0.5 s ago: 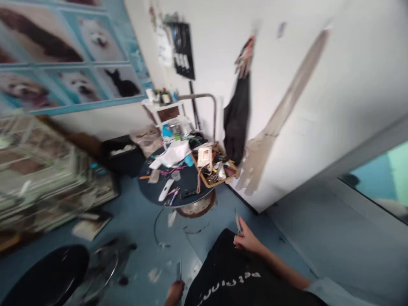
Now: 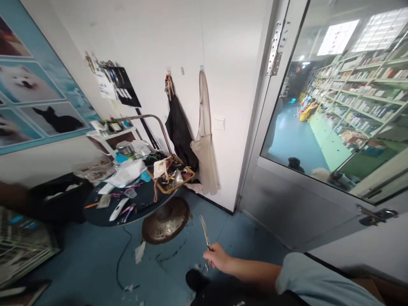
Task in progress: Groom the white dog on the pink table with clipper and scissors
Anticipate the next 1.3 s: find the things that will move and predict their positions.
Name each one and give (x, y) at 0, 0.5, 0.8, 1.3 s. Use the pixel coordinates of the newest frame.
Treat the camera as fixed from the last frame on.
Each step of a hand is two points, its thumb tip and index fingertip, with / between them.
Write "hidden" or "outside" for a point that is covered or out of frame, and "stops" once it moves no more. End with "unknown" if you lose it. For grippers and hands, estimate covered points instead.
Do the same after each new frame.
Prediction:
curved silver grooming scissors: (207, 238) outside hidden outside
right hand: (202, 255)/(209, 261) outside unknown

